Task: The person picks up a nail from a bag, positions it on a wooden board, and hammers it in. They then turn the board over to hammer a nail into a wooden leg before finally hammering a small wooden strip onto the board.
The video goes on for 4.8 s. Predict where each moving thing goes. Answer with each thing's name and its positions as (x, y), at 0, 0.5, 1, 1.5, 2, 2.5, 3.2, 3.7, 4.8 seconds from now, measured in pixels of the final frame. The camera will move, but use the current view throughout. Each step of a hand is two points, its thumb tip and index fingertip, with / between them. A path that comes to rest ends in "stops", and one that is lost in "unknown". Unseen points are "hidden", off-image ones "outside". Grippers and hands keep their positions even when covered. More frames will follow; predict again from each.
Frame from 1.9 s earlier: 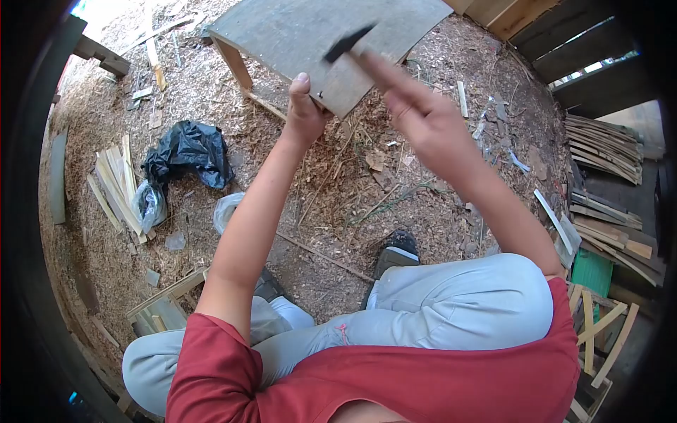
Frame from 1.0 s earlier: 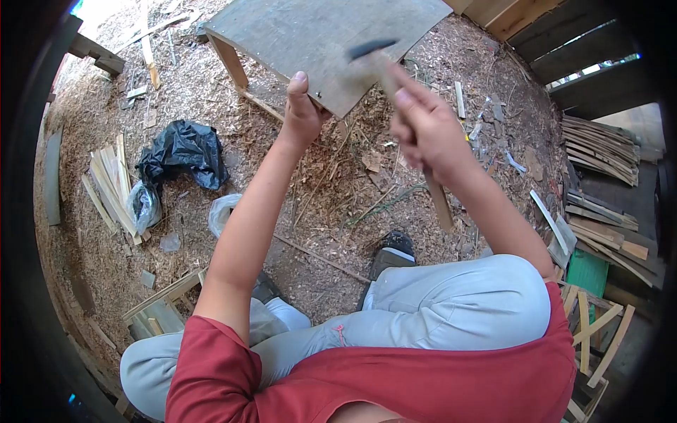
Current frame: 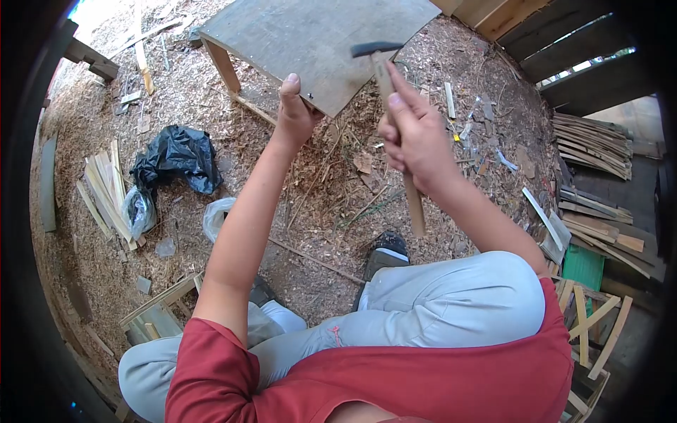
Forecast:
hammer with wooden handle: (392, 114) (387, 113) (358, 99) (387, 64) (401, 67) (365, 87) (375, 77) (346, 114) (365, 83)
left hand: (291, 68)/(334, 64) (287, 73)/(340, 74) (294, 73)/(328, 67) (290, 70)/(329, 64) (293, 69)/(336, 66) (290, 74)/(333, 72) (294, 71)/(335, 72) (289, 73)/(335, 76) (273, 71)/(333, 69)
right hand: (390, 98)/(384, 71) (374, 108)/(363, 81) (373, 113)/(348, 72) (391, 84)/(369, 33) (390, 92)/(378, 35) (374, 106)/(346, 60) (384, 97)/(359, 40) (378, 110)/(356, 62) (369, 107)/(354, 47)

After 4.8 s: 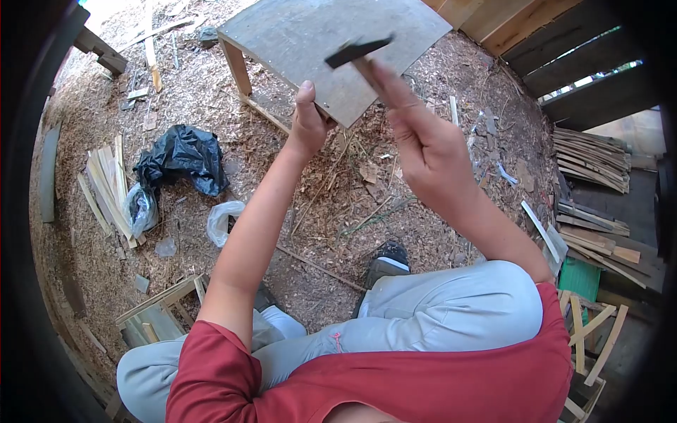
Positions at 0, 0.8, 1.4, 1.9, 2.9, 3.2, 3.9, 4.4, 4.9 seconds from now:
hammer with wooden handle: (387, 97) (438, 123) (497, 120) (488, 126) (467, 137) (469, 136) (469, 133) (482, 116) (492, 113)
wooden chair frame with plywood panel: (331, 50) (336, 34) (360, 49) (360, 50) (375, 48) (374, 46) (372, 50) (369, 54) (396, 48)
left hand: (292, 77)/(348, 79) (311, 81)/(317, 80) (218, 55)/(242, 43) (229, 66)/(249, 63) (215, 70)/(246, 61) (223, 73)/(245, 63) (393, 144)/(388, 112) (338, 141)/(350, 118) (286, 131)/(331, 89)
right hand: (389, 120)/(380, 62) (433, 122)/(429, 87) (495, 102)/(487, 92) (488, 103)/(482, 113) (472, 109)/(463, 106) (467, 107)/(463, 108) (448, 122)/(459, 119) (446, 117)/(459, 107) (451, 129)/(464, 95)

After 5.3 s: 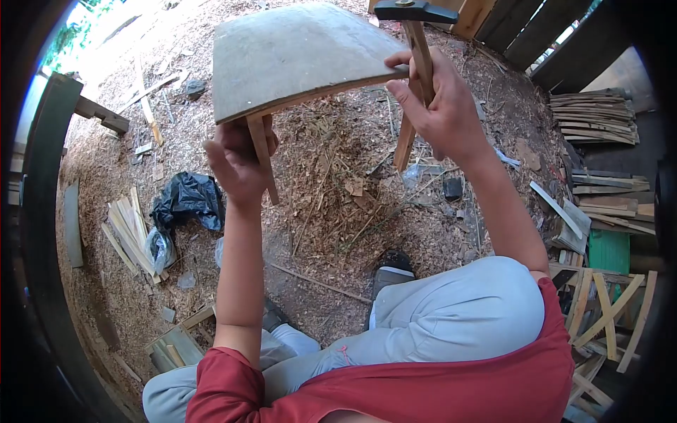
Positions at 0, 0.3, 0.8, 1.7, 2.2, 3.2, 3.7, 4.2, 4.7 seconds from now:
hammer with wooden handle: (424, 72) (449, 76) (427, 102) (419, 121) (423, 124) (417, 126) stops
wooden chair frame with plywood panel: (301, 58) (293, 62) (293, 68) (294, 71) (290, 76) stops
left hand: (194, 148)/(250, 104) (185, 149)/(227, 113) (202, 152)/(229, 130) (205, 158)/(232, 135) (206, 183)/(236, 145) (230, 181)/(257, 173) stops
right hand: (390, 87)/(398, 70) (423, 70)/(429, 70) (402, 105)/(404, 89) (396, 131)/(398, 114) (400, 130)/(402, 113) (393, 133)/(398, 117) stops

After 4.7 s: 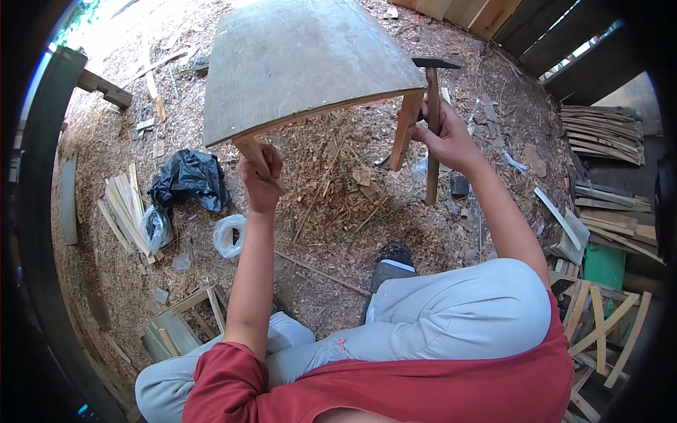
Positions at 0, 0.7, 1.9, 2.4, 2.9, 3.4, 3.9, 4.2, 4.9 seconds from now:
hammer with wooden handle: (434, 122) (455, 77) (379, 20) (372, 151) (307, 189) (286, 205) stops
wooden chair frame with plywood panel: (305, 61) (299, 23) (277, 44) (277, 49) (285, 42) stops
short wooden strip: (167, 342) (167, 342) (167, 342) (167, 342) (167, 342) (167, 342) (167, 342) (167, 342) (162, 317)
left hand: (239, 163)/(265, 156) (192, 107)/(226, 115) (164, 45)/(187, 46) (137, 86)/(169, 72) (185, 238)/(192, 230) (147, 242)/(149, 240) (128, 300)/(133, 301) (162, 343)/(156, 340) (163, 304)/(162, 297)
right hand: (411, 129)/(418, 113) (429, 69)/(438, 63) outside (361, 116)/(363, 128) (299, 201)/(287, 184) (251, 239)/(232, 223) (228, 272)/(210, 267) (206, 296)/(190, 292) (240, 248)/(227, 240)

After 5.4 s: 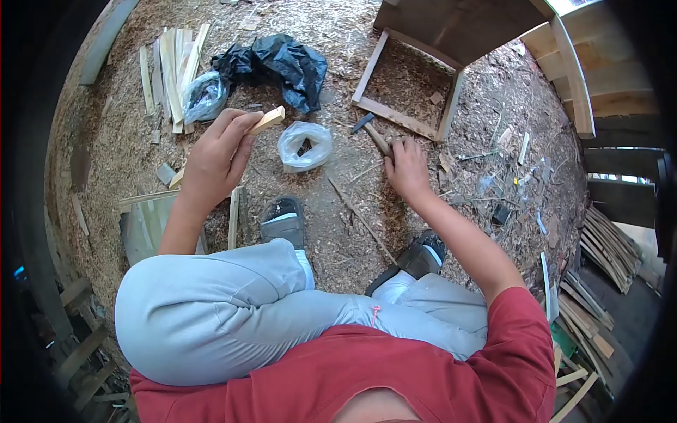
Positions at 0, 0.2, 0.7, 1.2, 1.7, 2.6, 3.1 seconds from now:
hammer with wooden handle: (385, 147) (381, 143) (265, 155) (212, 178) (191, 181) stops
short wooden strip: (224, 144) (229, 150) (167, 231) (168, 225) (169, 227) (167, 235) (166, 236)
left hand: (248, 135)/(260, 114) (248, 141)/(256, 124) (179, 202)/(172, 189) (172, 194)/(155, 172) (172, 191)/(157, 176) (171, 192)/(159, 181) (170, 194)/(158, 183)
right hand: (390, 159)/(394, 144) (387, 158)/(392, 145) (279, 167)/(271, 157) (231, 190)/(207, 173) (226, 192)/(187, 183) (226, 196)/(180, 184) (226, 192)/(180, 184)

